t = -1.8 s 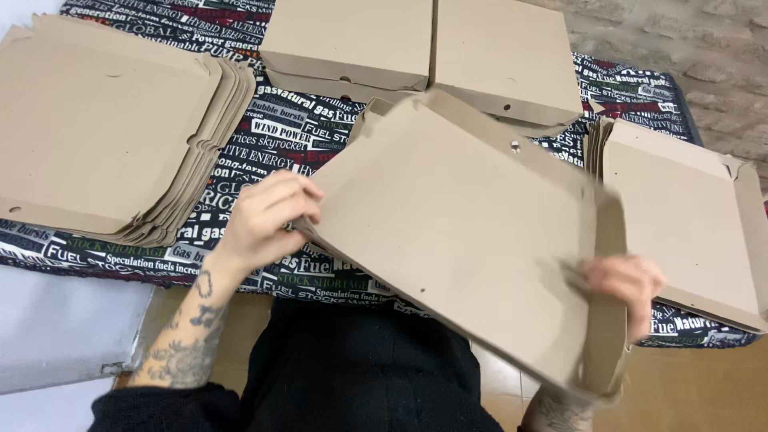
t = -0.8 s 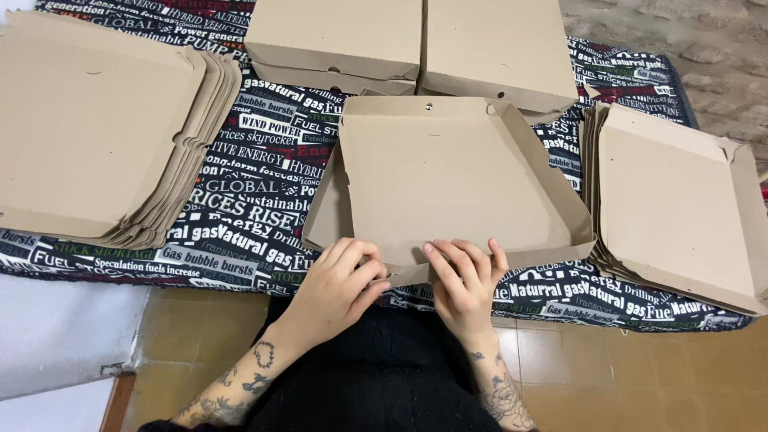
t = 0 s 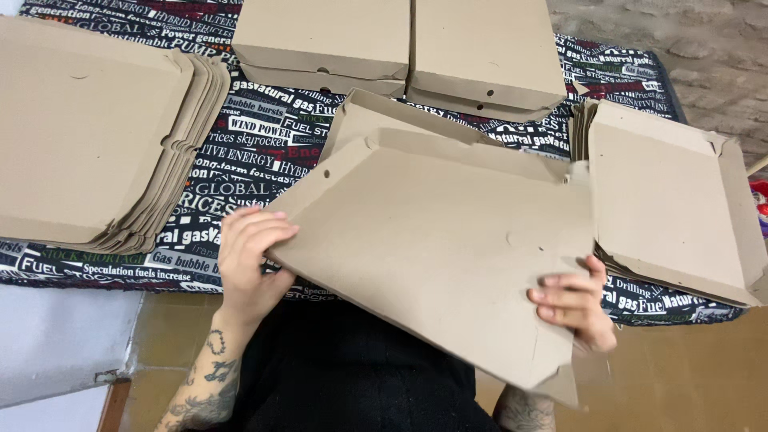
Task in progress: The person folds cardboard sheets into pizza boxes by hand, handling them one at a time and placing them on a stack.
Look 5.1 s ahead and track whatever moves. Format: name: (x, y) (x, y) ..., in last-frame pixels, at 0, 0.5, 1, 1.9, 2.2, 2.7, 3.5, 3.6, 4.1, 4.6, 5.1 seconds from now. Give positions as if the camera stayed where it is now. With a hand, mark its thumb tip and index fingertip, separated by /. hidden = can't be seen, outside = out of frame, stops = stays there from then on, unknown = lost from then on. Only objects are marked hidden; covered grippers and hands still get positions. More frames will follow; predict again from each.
cardboard pizza box lid: (438, 252) (440, 213) (436, 214) (440, 222) (433, 198) (432, 209) (498, 255) (507, 275) (432, 260) (153, 111) outside
cardboard pizza box base tray: (402, 124) (402, 124) (402, 124) (402, 124) (402, 124) (402, 124) (402, 124) (402, 124) (402, 124) (408, 187) (414, 188)
left hand: (288, 247)/(292, 228) (364, 288)/(363, 282) (390, 302)/(385, 303) (300, 256)/(292, 255) (352, 274)/(360, 279) (387, 324)/(381, 313) (309, 270)/(321, 283) (277, 239)/(318, 272) (314, 246)/(317, 212) (83, 196)/(49, 178) outside
right hand: (540, 318)/(542, 310) (439, 281)/(467, 276) (420, 297)/(420, 276) (633, 311)/(634, 304) (442, 278)/(458, 271) (469, 280)/(466, 290) (581, 322)/(556, 299) (618, 318)/(593, 317) (569, 300)/(572, 293) (431, 291)/(440, 259) (418, 284)/(410, 278)

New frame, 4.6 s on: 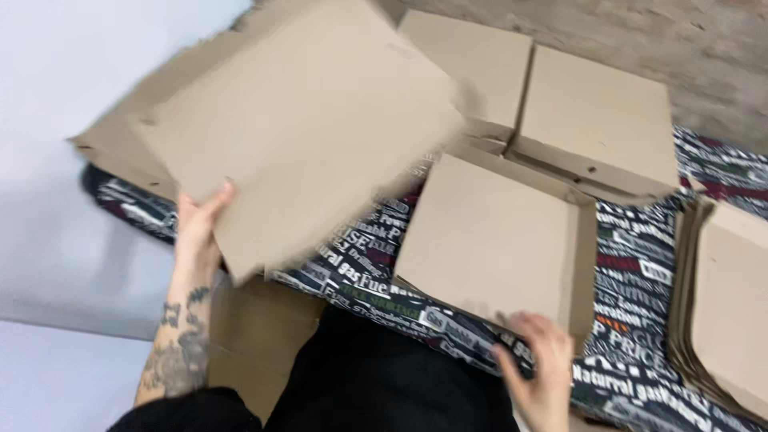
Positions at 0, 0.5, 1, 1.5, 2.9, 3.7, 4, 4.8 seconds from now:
cardboard pizza box lid: (300, 134) (182, 133) (200, 130) (195, 127) (254, 138) stops
cardboard pizza box base tray: (498, 242) (496, 245) (496, 245) (496, 245) (513, 249) (492, 252) (482, 286) (492, 254)
left hand: (232, 187)/(213, 168) (157, 175)/(117, 166) (176, 177)/(74, 148) (283, 174)/(240, 152) (421, 309)/(422, 305) (437, 354)/(438, 348) (371, 254)/(384, 227) (427, 328)/(429, 326)
right hand: (492, 350)/(509, 321) (478, 339)/(472, 331) (479, 336)/(473, 333) (472, 341)/(468, 332) (461, 338)/(469, 337) (442, 341)/(449, 329) (533, 426)/(508, 424) (476, 333)/(472, 327)

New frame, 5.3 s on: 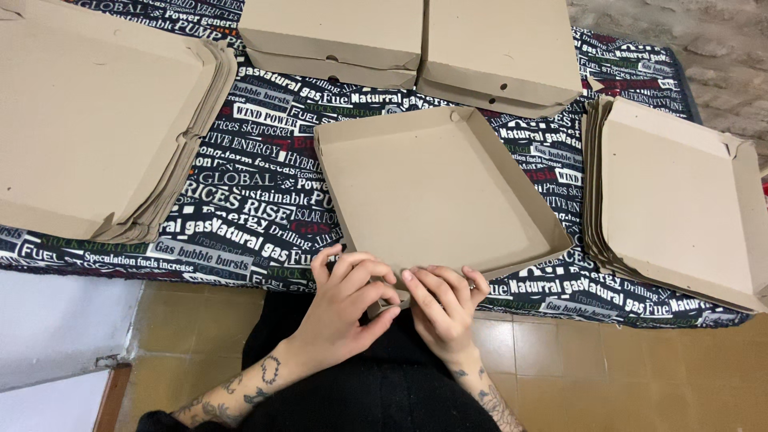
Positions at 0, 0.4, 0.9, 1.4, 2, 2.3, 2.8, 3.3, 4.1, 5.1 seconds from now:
cardboard pizza box base tray: (432, 198) (432, 204) (435, 236) (430, 218) (438, 215) (444, 221) (443, 215) (454, 211) (459, 216) (437, 215)
left hand: (399, 307)/(392, 306) (399, 320)/(384, 320) (333, 270)/(361, 262) (322, 262)/(306, 251) (377, 295)/(374, 303) (366, 298)/(364, 301) (381, 306)/(367, 302) (387, 313)/(378, 308) (387, 306)/(386, 307) (321, 281)/(304, 272)
right hand: (422, 286)/(405, 274) (422, 291)/(423, 296) (476, 336)/(481, 332) (525, 282)/(592, 282) (411, 291)/(419, 290) (432, 301)/(442, 291) (419, 297)/(425, 277) (414, 298)/(407, 284) (420, 300)/(413, 300) (526, 298)/(590, 275)

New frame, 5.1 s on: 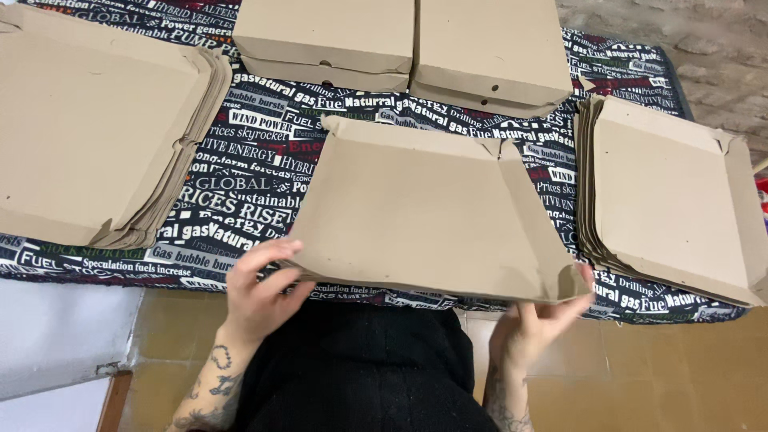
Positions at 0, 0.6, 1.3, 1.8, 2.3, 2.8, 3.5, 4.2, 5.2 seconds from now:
cardboard pizza box base tray: (430, 214) (434, 200) (449, 212) (425, 204) (457, 225) outside (728, 209) (695, 195) (695, 195)
left hand: (316, 280)/(299, 272) (361, 291)/(364, 289) (357, 283)/(344, 280) (358, 295)/(360, 295) (394, 353)/(389, 343) (391, 340)/(394, 326) (390, 325)/(396, 313) (324, 266)/(327, 252) (344, 290)/(346, 285)
right hand: (519, 293)/(582, 269) (473, 276)/(472, 278) (455, 282)/(454, 285) (447, 294)/(455, 290) (472, 296)/(505, 277) (739, 297)/outside (687, 260)/(738, 270) (619, 212)/(718, 191) (364, 74)/(358, 76)

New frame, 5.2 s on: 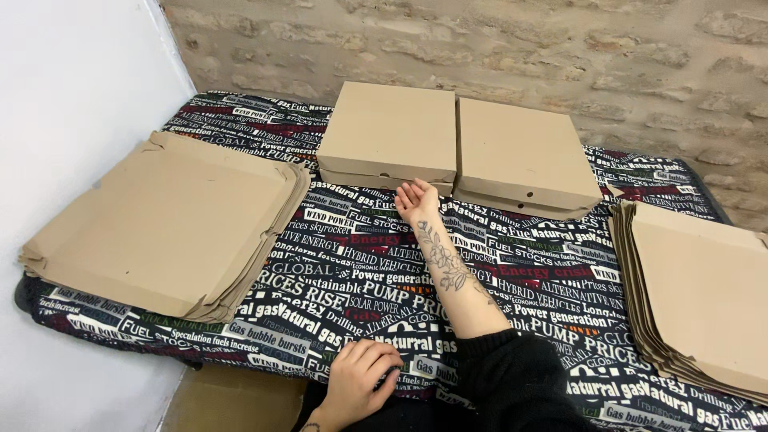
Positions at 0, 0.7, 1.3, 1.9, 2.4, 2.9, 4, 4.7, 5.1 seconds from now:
cardboard pizza box lid: (391, 127) (391, 125) (389, 139) (387, 200) (447, 295) (471, 272) (490, 274) (511, 284) (507, 281)
left hand: (398, 369)/(399, 364) (398, 368)/(400, 364) (400, 368)/(401, 363) (365, 348)/(372, 337) (359, 319)/(353, 291) (367, 290)/(365, 270) (402, 335)/(413, 295) (414, 346)/(424, 337) (433, 357)/(424, 352)
right hand: (415, 182)/(409, 183) (390, 183)/(387, 175) (397, 183)/(397, 187) (472, 224)/(471, 218) (537, 279)/(531, 275) (565, 266)/(569, 245) (586, 306)/(582, 307) (507, 353)/(518, 341) (505, 347)/(497, 334)

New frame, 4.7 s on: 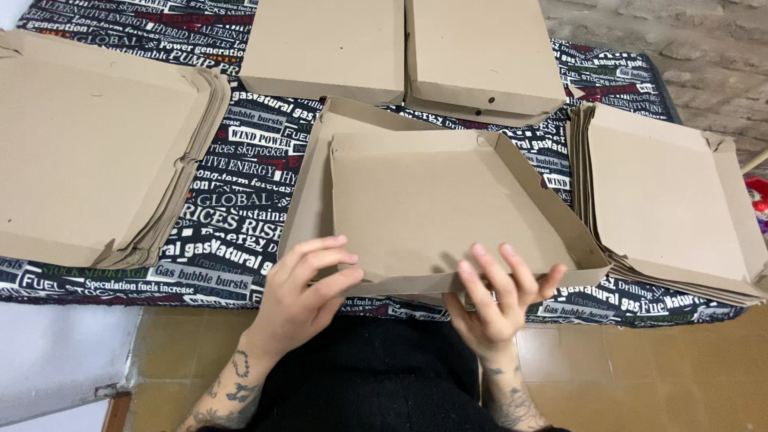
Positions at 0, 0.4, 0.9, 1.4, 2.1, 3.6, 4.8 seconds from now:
cardboard pizza box lid: (450, 210) (446, 207) (467, 226) (414, 288) (441, 223) (441, 227) (435, 210)
left hand: (350, 280)/(359, 272) (369, 292)/(359, 287) (372, 325)/(359, 296) (232, 325)/(247, 253) (365, 288)/(335, 231) (365, 331)/(368, 317) (370, 295)/(363, 281)
right hand: (451, 276)/(461, 265) (449, 271)/(439, 260) (468, 340)/(463, 317) (607, 325)/(627, 332) (479, 277)/(460, 267) (447, 295)/(446, 303) (451, 282)/(431, 270)

